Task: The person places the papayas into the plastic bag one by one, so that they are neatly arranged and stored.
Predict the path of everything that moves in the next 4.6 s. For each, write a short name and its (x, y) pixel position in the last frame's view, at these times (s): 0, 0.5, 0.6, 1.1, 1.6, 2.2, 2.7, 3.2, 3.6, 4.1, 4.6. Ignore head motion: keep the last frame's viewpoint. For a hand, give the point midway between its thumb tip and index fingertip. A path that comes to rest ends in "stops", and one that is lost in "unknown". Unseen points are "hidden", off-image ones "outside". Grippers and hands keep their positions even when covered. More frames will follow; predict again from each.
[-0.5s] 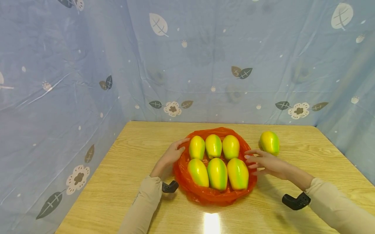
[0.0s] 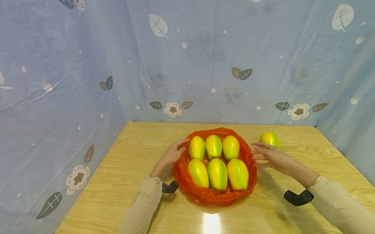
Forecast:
right hand: (256, 146) (263, 140) (264, 139) (274, 135) (280, 133) (293, 136) (293, 139) unknown

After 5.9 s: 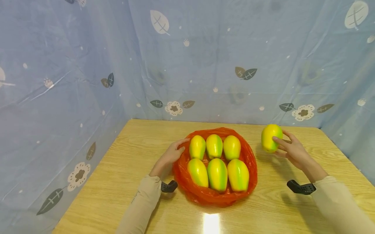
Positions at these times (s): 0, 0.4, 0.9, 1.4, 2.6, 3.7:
yellow-green papaya: (272, 138) (263, 136) (256, 137) (246, 139) (229, 148) (228, 151)
right hand: (281, 134) (272, 132) (263, 132) (254, 133) (235, 142) (234, 144)

